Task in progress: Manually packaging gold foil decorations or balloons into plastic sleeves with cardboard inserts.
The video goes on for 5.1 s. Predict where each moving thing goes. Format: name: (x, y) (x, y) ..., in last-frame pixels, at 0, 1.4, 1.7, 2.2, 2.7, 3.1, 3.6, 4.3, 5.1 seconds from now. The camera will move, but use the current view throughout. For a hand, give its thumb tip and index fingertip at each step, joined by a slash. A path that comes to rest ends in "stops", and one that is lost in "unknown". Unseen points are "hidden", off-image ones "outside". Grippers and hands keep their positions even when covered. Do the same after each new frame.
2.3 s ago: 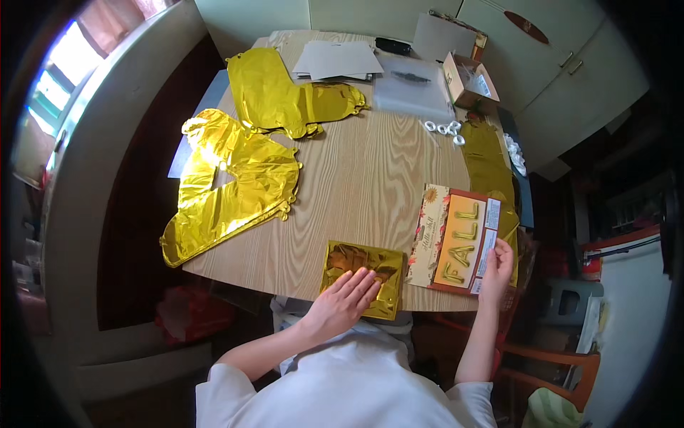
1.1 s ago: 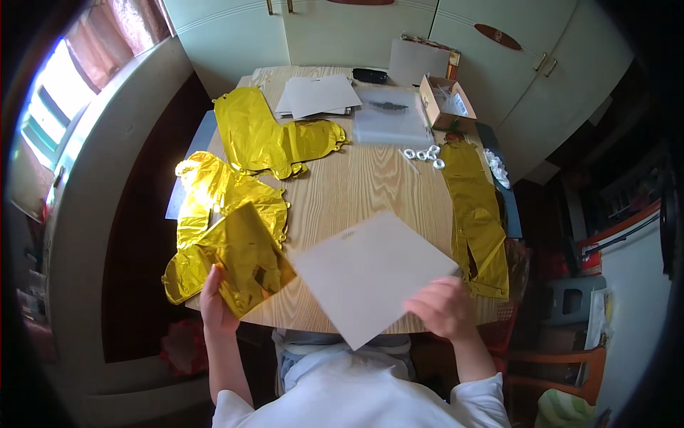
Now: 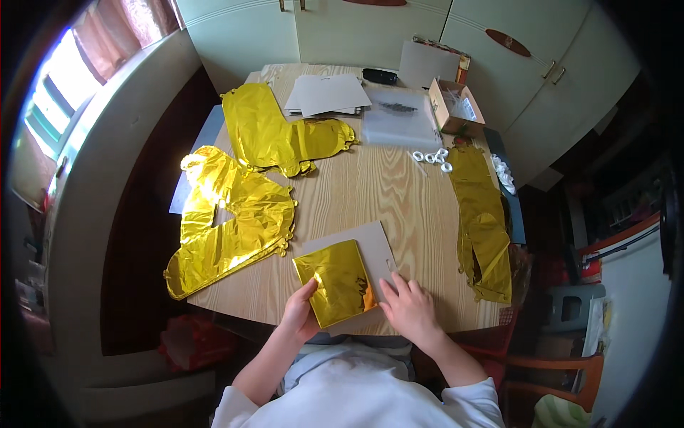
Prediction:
folded gold foil balloon: (336, 282) (354, 282) (353, 282) (348, 284) (327, 308) (315, 295) (309, 283) (308, 286) (322, 285)
printed cardboard insert with grey back: (348, 267) (353, 275) (354, 276) (350, 279) (328, 302) (321, 289) (316, 277) (315, 280) (329, 281)
clear plastic sleeve with warning text: (400, 117) (400, 117) (400, 117) (400, 117) (400, 117) (400, 117) (397, 120) (398, 121) (384, 219)
left hand: (312, 278)/(331, 276) (352, 321)/(347, 260) unknown
right hand: (384, 306)/(384, 282) (374, 308)/(369, 247) (379, 312)/(369, 247) (374, 316)/(365, 250) (360, 334)/(336, 273) (391, 136)/(402, 120) (393, 133)/(405, 122) (397, 156)/(398, 157) (363, 241)/(364, 239)

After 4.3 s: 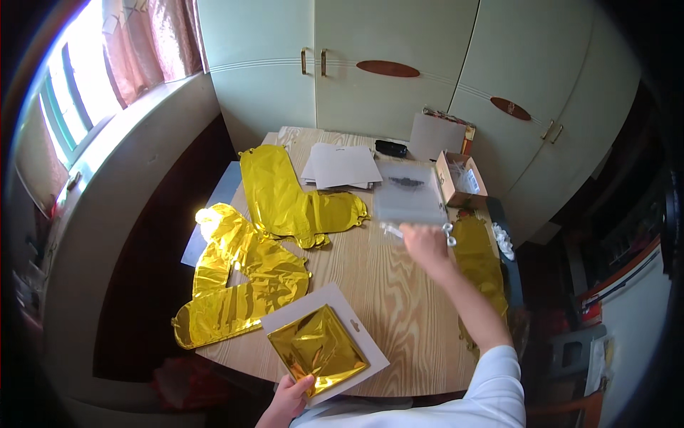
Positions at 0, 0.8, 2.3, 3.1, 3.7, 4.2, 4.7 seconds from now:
folded gold foil balloon: (318, 350) (331, 350) (337, 357) (341, 373) (348, 364) stops
printed cardboard insert with grey back: (325, 345) (338, 346) (343, 353) (344, 366) (347, 359) (348, 357) (343, 359)
clear plastic sleeve with warning text: (409, 199) (393, 293) (376, 329) (354, 350) (350, 349) (351, 348) (345, 352)
left hand: (309, 373)/(316, 368) (326, 375)/(331, 371) (340, 380)/(348, 380) (321, 393)/(327, 393) (332, 394)/(339, 394) stops
right hand: (407, 232)/(407, 233) (372, 311)/(373, 310) (356, 338)/(357, 337) (344, 363)/(346, 362) (342, 372)/(344, 373) (353, 377)/(356, 377) (363, 382)/(365, 382)

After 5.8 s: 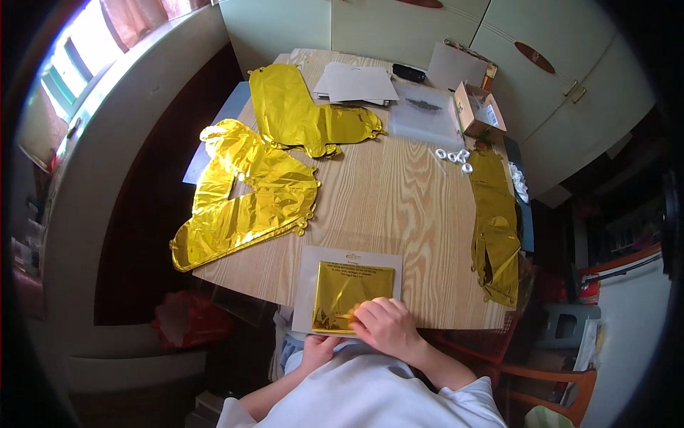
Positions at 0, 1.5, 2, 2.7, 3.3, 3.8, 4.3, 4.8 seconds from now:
folded gold foil balloon: (354, 297) (361, 283) (360, 281) (364, 272) stops
printed cardboard insert with grey back: (349, 292) (357, 276) (357, 273) (362, 265) stops
clear plastic sleeve with warning text: (351, 285) (357, 279) (356, 278) (358, 270) stops
crumpled white glove: (519, 183) (519, 183) (519, 183) (519, 183) (513, 172) (529, 179) (391, 306) (364, 321)
left hand: (338, 332)/(343, 326) (345, 331)/(350, 328) (344, 327)/(351, 322) (334, 321)/(339, 315) (321, 302)/(327, 301) (333, 303)/(340, 301) (380, 303)/(395, 290) (358, 317)/(359, 319)
right hand: (357, 326)/(360, 316) (341, 317)/(344, 300) (346, 316)/(352, 294) (426, 258)/(428, 240) (516, 168)/(517, 166) (541, 159)/(538, 167) (396, 303)/(393, 289) (368, 321)/(367, 309)

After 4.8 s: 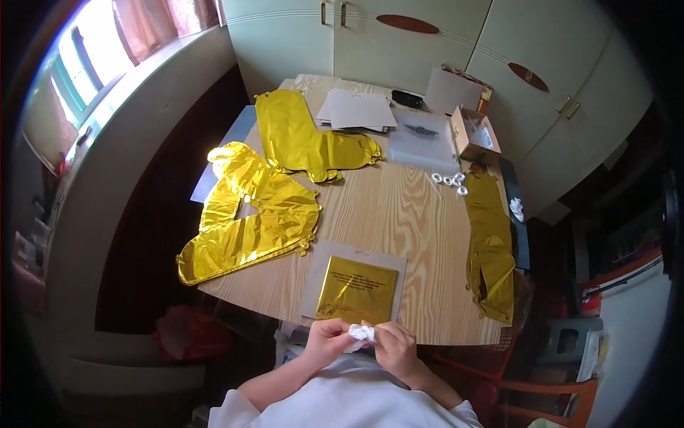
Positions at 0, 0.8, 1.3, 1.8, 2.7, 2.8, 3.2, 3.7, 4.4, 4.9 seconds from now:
folded gold foil balloon: (357, 291) (357, 291) (357, 291) (357, 291) (374, 288) (374, 288) (375, 286) (375, 287) (378, 281) (378, 281)
printed cardboard insert with grey back: (354, 284) (354, 284) (354, 284) (354, 284) (371, 281) (371, 281) (371, 279) (371, 280) (374, 275) (375, 274)
clear plastic sleeve with warning text: (354, 288) (354, 288) (354, 288) (368, 287) (371, 285) (371, 285) (371, 283) (371, 283) (374, 278) (375, 277)
crumpled white glove: (361, 335) (245, 282) stops
left hand: (356, 332)/(357, 334) (246, 304)/(250, 293) (244, 306)/(241, 291) (325, 325)/(331, 301) (331, 319)/(331, 307) (331, 318)/(331, 307) (331, 318)/(332, 310) (340, 339)/(341, 322) (375, 346)/(374, 316) (383, 351)/(380, 314)
right hand: (365, 336)/(365, 325) (341, 331)/(343, 299) (365, 343)/(366, 310) (380, 327)/(372, 313) (348, 321)/(348, 308) (349, 319)/(347, 307) (351, 319)/(348, 308) (360, 317)/(357, 307) (383, 316)/(381, 307) (382, 314)/(380, 304)

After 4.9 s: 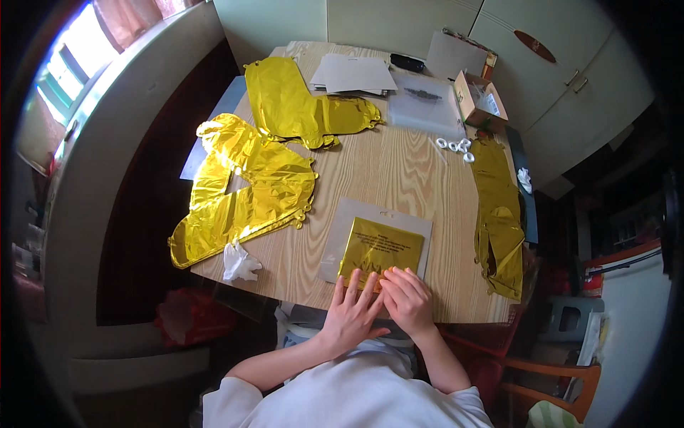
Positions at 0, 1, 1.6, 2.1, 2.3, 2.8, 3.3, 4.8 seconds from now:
left hand: (388, 330)/(384, 290) (332, 316)/(329, 289) (333, 315)/(333, 277) (329, 318)/(335, 278) (329, 318)/(336, 280) (331, 319)/(335, 282) (331, 318)/(336, 286) (328, 318)/(335, 290)

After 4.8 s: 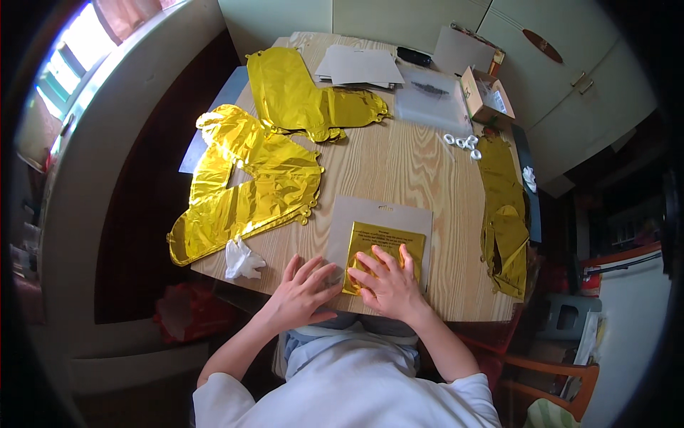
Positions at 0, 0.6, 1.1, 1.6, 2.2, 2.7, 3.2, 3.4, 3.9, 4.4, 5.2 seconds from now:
left hand: (334, 316)/(340, 287) (333, 314)/(339, 288) (349, 322)/(356, 285) (339, 321)/(340, 288) (337, 316)/(338, 284) (339, 315)/(341, 278) (340, 315)/(342, 279) (339, 315)/(342, 279) (334, 317)/(340, 282) (338, 316)/(341, 279) (332, 313)/(339, 287)
right hand: (363, 289)/(353, 271) (363, 289)/(360, 266) (363, 288)/(363, 264) (362, 290)/(363, 264) (356, 298)/(363, 265) (356, 298)/(363, 266) (361, 303)/(352, 287) (361, 303)/(356, 279) (362, 303)/(356, 282) (363, 304)/(358, 275) (360, 304)/(352, 273)

